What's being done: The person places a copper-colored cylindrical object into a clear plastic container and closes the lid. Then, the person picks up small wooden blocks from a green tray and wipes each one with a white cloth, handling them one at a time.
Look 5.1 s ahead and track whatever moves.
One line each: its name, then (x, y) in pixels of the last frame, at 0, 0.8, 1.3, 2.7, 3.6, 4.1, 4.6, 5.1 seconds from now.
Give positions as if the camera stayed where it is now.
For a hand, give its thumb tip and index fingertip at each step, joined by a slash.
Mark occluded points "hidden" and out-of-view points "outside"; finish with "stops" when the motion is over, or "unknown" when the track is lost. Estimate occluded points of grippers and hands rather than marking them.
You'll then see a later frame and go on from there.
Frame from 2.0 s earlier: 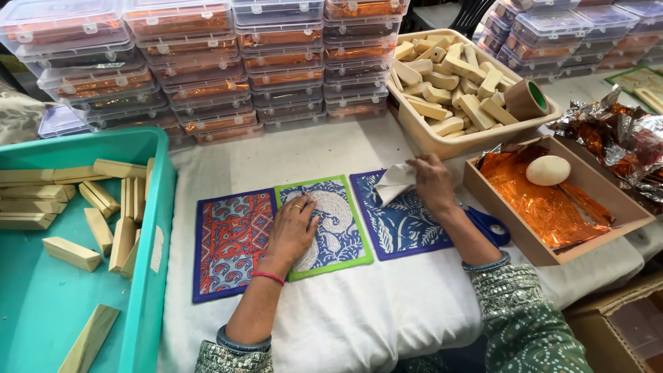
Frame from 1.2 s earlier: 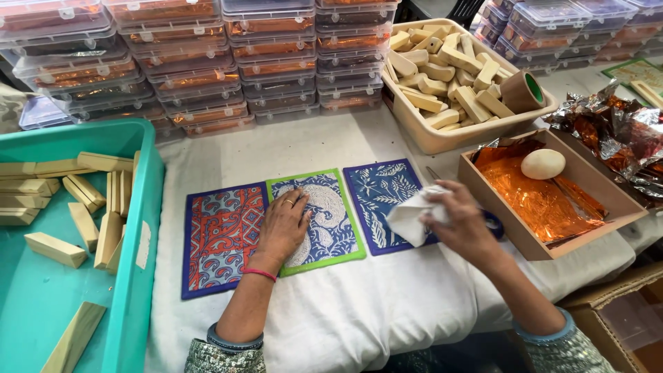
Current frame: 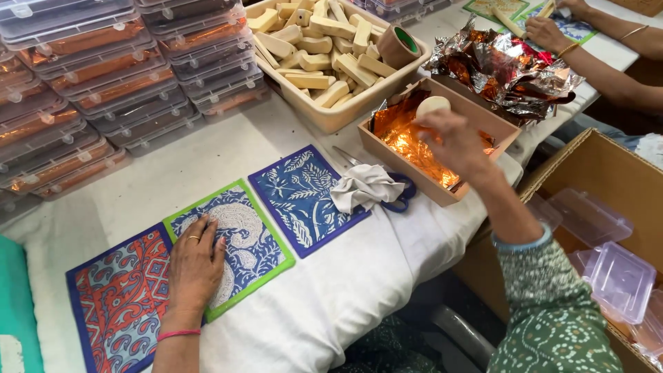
white cloth: (365, 188) (355, 189) (352, 195) (370, 196) (342, 193) (216, 166) (188, 244) (188, 245)
slotted wooden block: hidden hidden hidden hidden outside (176, 206) (182, 208) (184, 208)
left hand: (221, 239)/(213, 220) (221, 237)/(211, 223) outside outside outside (132, 209)/(173, 191) (138, 221)/(177, 191) (134, 224)/(178, 191)
right hand: (417, 139)/(412, 125) (371, 192)/(352, 180) (368, 196)/(346, 184) (386, 185)/(369, 171) (357, 192)/(333, 184) (235, 161)/(211, 160) (202, 242)/(182, 235) (207, 247)/(182, 242)

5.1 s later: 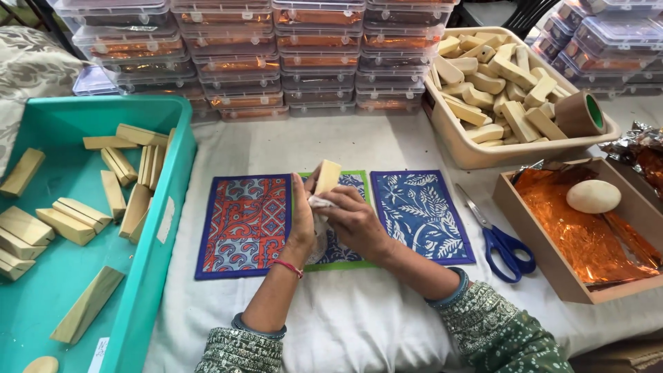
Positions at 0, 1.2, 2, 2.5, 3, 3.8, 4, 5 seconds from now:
white cloth: (319, 212) (359, 182) (318, 224) (328, 210) (347, 181) (348, 178) (358, 194) (349, 180)
slotted wooden block: (326, 180) (346, 210) (315, 186) (327, 183) (343, 217) (333, 210) (336, 210) (318, 186)
left hand: (290, 176)/(326, 164) (348, 194)/(359, 203) (299, 178)/(319, 187) (313, 179)/(331, 190) (344, 191)/(354, 203) (327, 184)/(343, 189) (330, 184)/(334, 175) (310, 183)/(299, 177)
right hand: (330, 221)/(317, 208) (363, 173)/(357, 167) (326, 235)/(312, 224) (341, 218)/(328, 209) (352, 186)/(345, 177) (354, 185)/(343, 169) (358, 182)/(346, 178) (353, 191)/(346, 172)

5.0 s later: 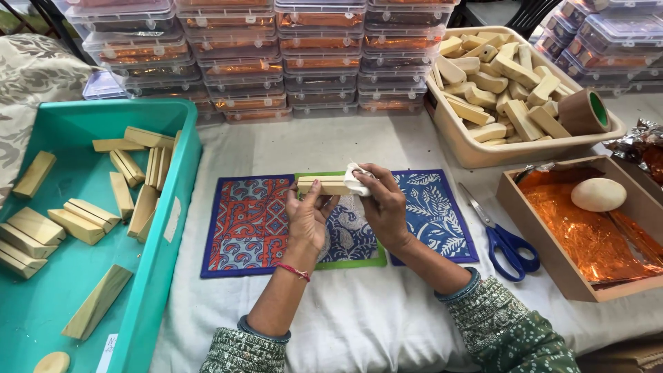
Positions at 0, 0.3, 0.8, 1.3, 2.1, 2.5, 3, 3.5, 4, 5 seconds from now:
white cloth: (356, 179) (333, 212) (333, 197) (329, 222) (352, 193) (352, 192) (343, 209) (357, 184) (358, 188) (330, 197)
slotted wooden block: (325, 185) (314, 177) (316, 183) (326, 189) (333, 200) (331, 200) (331, 198) (329, 199) (343, 211) (328, 208)
left hand: (318, 182)/(306, 177) (307, 178)/(289, 168) (313, 173)/(316, 162) (297, 176)/(325, 168) (316, 177)/(337, 175) (315, 176)/(336, 172) (311, 177)/(334, 172) (306, 174)/(337, 176) (339, 186)/(349, 199) (306, 178)/(335, 187)
right hand: (360, 191)/(353, 172) (344, 216)/(330, 204) (354, 216)/(328, 198) (342, 225)/(319, 217) (358, 202)/(347, 192) (361, 198)/(347, 189) (353, 211)/(334, 204) (365, 185)/(355, 171) (361, 183)/(352, 185) (341, 206)/(332, 182)

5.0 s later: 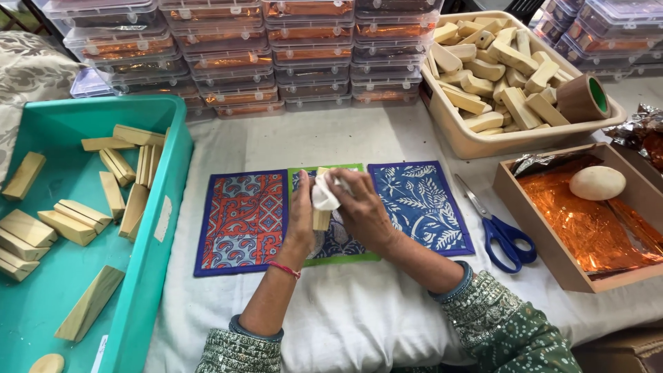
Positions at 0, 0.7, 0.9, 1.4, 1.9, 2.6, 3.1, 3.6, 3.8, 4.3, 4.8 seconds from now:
white cloth: (324, 194) (340, 180) (320, 201) (338, 190) (348, 177) (326, 192) (339, 184) (324, 206) (335, 186) (337, 194) (330, 209)
slotted wooden block: (322, 204) (315, 194) (319, 192) (331, 216) (333, 202) (326, 212) (310, 191) (328, 182) (336, 213) (325, 183) (312, 182)
left hand: (300, 174)/(329, 183) (303, 173)/(319, 178) (306, 174)/(323, 177) (318, 178)/(345, 196) (326, 182)/(343, 192) (306, 179)/(335, 184) (292, 174)/(317, 174) (302, 178)/(332, 181) (325, 182)/(346, 194) (315, 182)/(313, 161) (311, 179)/(299, 164)
right hand: (336, 202)/(325, 178) (345, 192)/(338, 167) (335, 213)/(319, 186) (341, 199)/(331, 176) (349, 179)/(350, 166) (334, 206)/(325, 183) (338, 197)/(333, 179) (332, 216)/(319, 199) (341, 194)/(336, 175) (337, 201)/(336, 184) (324, 220)/(328, 195)

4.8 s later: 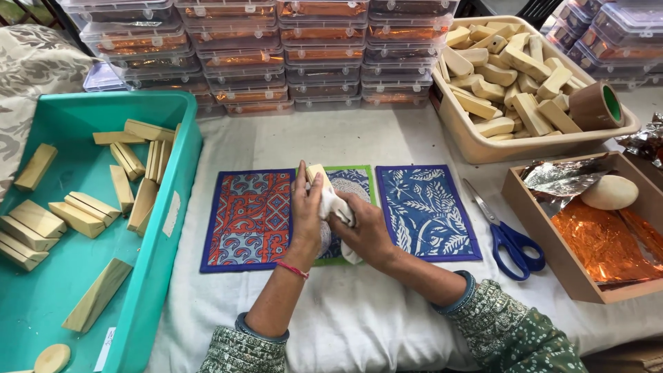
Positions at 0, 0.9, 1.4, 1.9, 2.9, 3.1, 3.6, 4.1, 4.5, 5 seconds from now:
white cloth: (336, 208) (316, 212) (337, 187) (370, 165) (357, 184) (342, 194) (357, 181) (345, 185) (338, 204) (344, 198)
slotted wooden block: (318, 181) (310, 182) (340, 218) (364, 196) (337, 181) (319, 189) (343, 207) (333, 202) (320, 189) (317, 190)
left hand: (317, 178)/(305, 163) (293, 174)/(303, 160) (319, 186)/(346, 179) (364, 197)/(378, 202) (351, 188)/(339, 165) (309, 174)/(322, 165) (333, 182)/(352, 201) (317, 180)/(335, 178) (299, 180)/(313, 163) (297, 174)/(317, 170)
right hand: (329, 219)/(334, 195) (324, 224)/(316, 199) (337, 204)/(336, 172) (366, 166)/(365, 159) (353, 188)/(351, 176) (339, 206)/(340, 185) (356, 184)/(357, 174) (337, 200)/(351, 170) (323, 217)/(323, 198) (337, 204)/(344, 197)

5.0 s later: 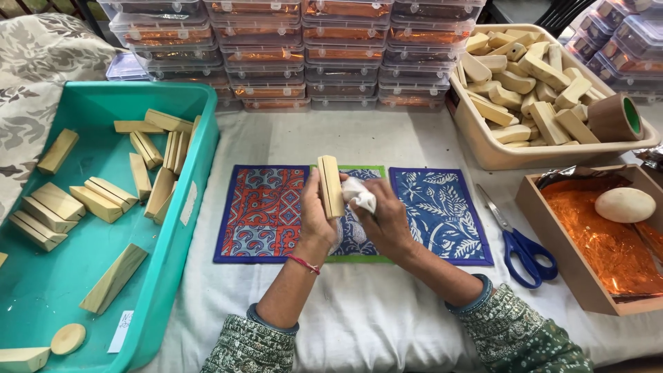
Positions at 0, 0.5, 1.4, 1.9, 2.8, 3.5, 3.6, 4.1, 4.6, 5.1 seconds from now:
white cloth: (358, 196) (354, 182) (346, 215) (358, 195) (339, 244) (358, 200) (359, 203) (355, 208) (347, 233) (357, 194)
slotted wooden block: (330, 186) (339, 192) (337, 195) (337, 198) (330, 194) (336, 198) (339, 198) (338, 199) (319, 189) (324, 186)
left hand: (311, 169)/(332, 166) (326, 175)/(339, 165) (328, 178)/(340, 176) (330, 180)/(343, 180) (320, 175)/(334, 177) (329, 179)/(341, 176) (334, 180)/(343, 178) (332, 182)/(342, 178) (307, 172)/(323, 169) (309, 177)/(304, 163)
right hand: (351, 201)/(359, 195) (356, 192)/(350, 165) (346, 219)/(339, 208) (353, 205)/(347, 195) (343, 251)/(337, 243) (352, 209)/(347, 193) (351, 207)/(350, 191) (342, 213)/(348, 205) (337, 236)/(342, 230) (351, 198)/(351, 184)

